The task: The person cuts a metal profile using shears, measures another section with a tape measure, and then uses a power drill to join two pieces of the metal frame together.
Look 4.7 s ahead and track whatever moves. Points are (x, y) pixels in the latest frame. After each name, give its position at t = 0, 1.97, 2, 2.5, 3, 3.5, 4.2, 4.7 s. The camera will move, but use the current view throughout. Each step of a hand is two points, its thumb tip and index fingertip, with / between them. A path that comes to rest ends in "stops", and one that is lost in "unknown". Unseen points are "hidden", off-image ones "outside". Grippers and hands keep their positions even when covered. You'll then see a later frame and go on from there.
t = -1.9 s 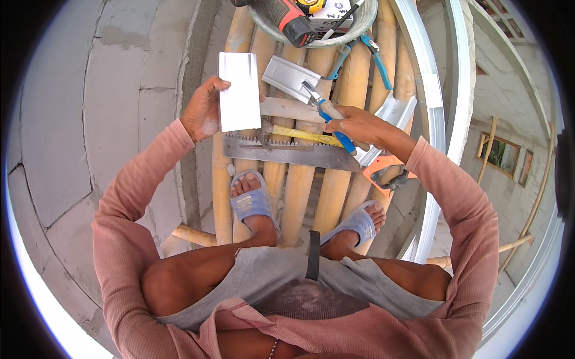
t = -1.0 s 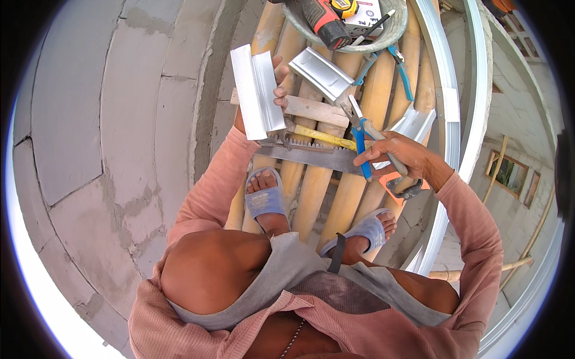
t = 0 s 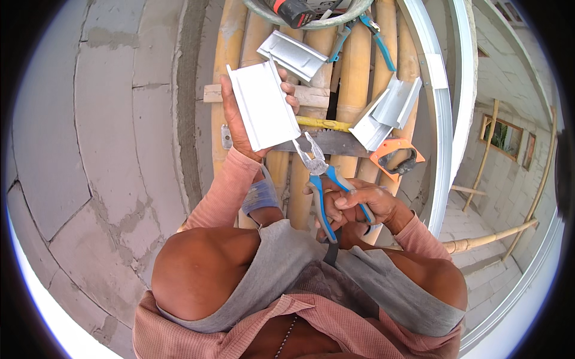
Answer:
short silver metal channel piece: (263, 104) (262, 108) (261, 108) (270, 151) (275, 164) (274, 169) (267, 184) (270, 183)
pliers with blue and grey handles: (323, 175) (315, 172) (314, 172) (359, 166) (352, 179) (352, 185) (355, 197) (352, 199)
left hand: (217, 79)/(274, 65) (225, 88)/(264, 82) (225, 88)/(265, 83) (263, 107)/(314, 134) (286, 126)/(318, 150) (291, 131)/(316, 165) (300, 160)/(298, 175) (311, 169)/(301, 184)
right hand: (337, 201)/(309, 196) (311, 192)/(313, 177) (311, 191)/(313, 179) (355, 188)/(356, 177) (355, 198)/(348, 165) (358, 200)/(350, 172) (359, 218)/(352, 202) (357, 219)/(347, 203)

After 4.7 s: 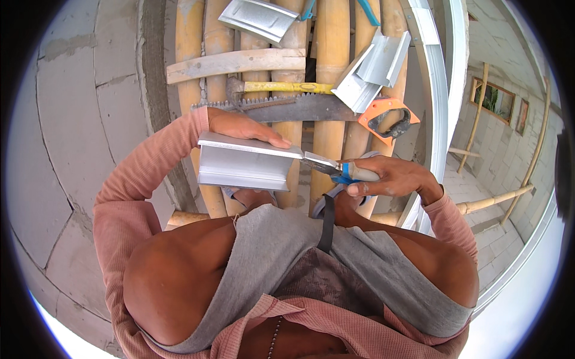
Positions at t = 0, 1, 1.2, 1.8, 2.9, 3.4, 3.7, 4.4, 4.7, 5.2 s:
short silver metal channel piece: (247, 162) (251, 163) (245, 160) (157, 116) hidden (503, 43) (486, 117) (439, 57) (435, 25) (425, 14)
pliers with blue and grey handles: (341, 171) (335, 164) (332, 161) (204, 47) hidden (223, 43) stops
left hand: (291, 140)/(283, 158) (290, 140)/(283, 156) (283, 136)/(274, 152) (116, 98)/(163, 73) unknown
right hand: (350, 192)/(337, 174) (337, 181)/(336, 164) (339, 178)/(336, 158) (224, 67)/(217, 42) (212, 59)/(204, 41) (512, 126)/(487, 65) (469, 158)/(478, 108) (426, 78)/(450, 60) (422, 44)/(447, 30) (413, 34)/(441, 19)

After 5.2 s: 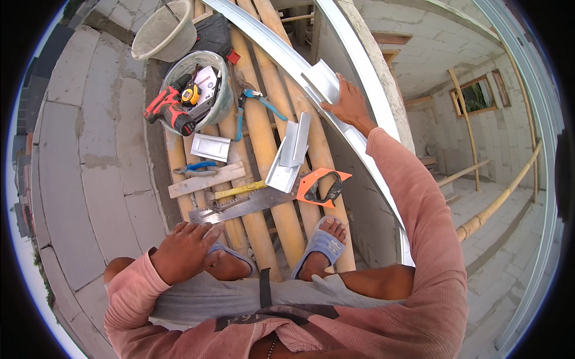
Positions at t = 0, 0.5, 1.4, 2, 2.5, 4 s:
short silver metal channel piece: (322, 83) (320, 88) (321, 86) (322, 87) (336, 73) (331, 93)
left hand: (220, 257)/(219, 225) (222, 255)/(222, 227) (223, 257)/(226, 229) (225, 258)/(227, 231) (224, 259)/(228, 232) (239, 225)/(240, 207)
right hand: (322, 105)/(340, 74) (319, 110)/(339, 80) (316, 106)/(341, 82) (320, 107)/(342, 84) (327, 87)/(352, 83) (365, 115)/(372, 115)

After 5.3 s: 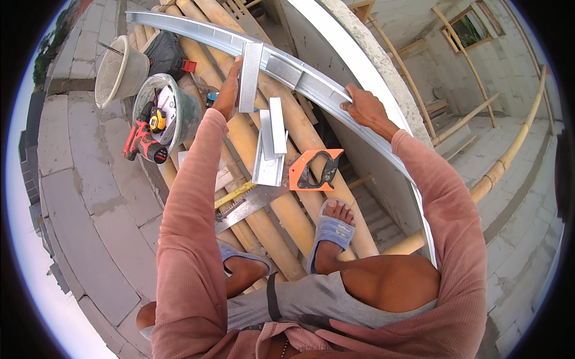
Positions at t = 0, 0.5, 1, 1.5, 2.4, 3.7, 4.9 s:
short silver metal channel piece: (250, 77) (279, 59) (293, 64) (293, 65) (298, 68) (299, 67) (303, 69)
long silver metal channel: (289, 73) (300, 79) (314, 85) (320, 90) (328, 75) (335, 72) (333, 72)
left hand: (238, 59)/(254, 73) (284, 61)/(280, 60) (297, 74)/(288, 64) (297, 75)/(290, 63) (299, 81)/(289, 66) (304, 71)/(288, 63) (311, 59)/(293, 67)
right hand: (343, 106)/(350, 96) (343, 105)/(351, 94) (344, 105)/(352, 96) (343, 105)/(351, 96) (352, 91)/(358, 78) (345, 86)/(355, 84) (362, 83)/(361, 82)

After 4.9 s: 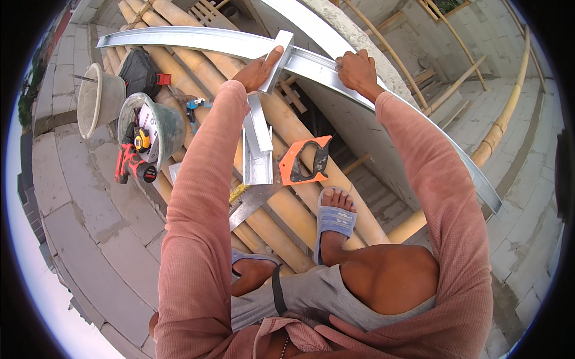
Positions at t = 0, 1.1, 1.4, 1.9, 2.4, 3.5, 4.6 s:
left hand: (283, 50)/(268, 60) (288, 48)/(271, 58) (286, 47)/(280, 56) (283, 48)/(278, 50) stops
right hand: (342, 65)/(340, 63) (327, 72)/(333, 60) (314, 67)/(316, 49) (308, 54)/(297, 39) (304, 55)/(296, 39) (307, 56)/(296, 37) (343, 94)/(339, 77)

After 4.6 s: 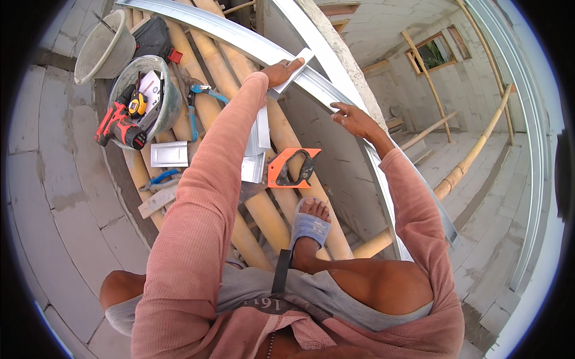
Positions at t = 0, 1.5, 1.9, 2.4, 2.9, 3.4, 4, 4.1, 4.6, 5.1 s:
right hand: (334, 116)/(333, 102) (332, 110)/(344, 88) (331, 121)/(348, 97) stops

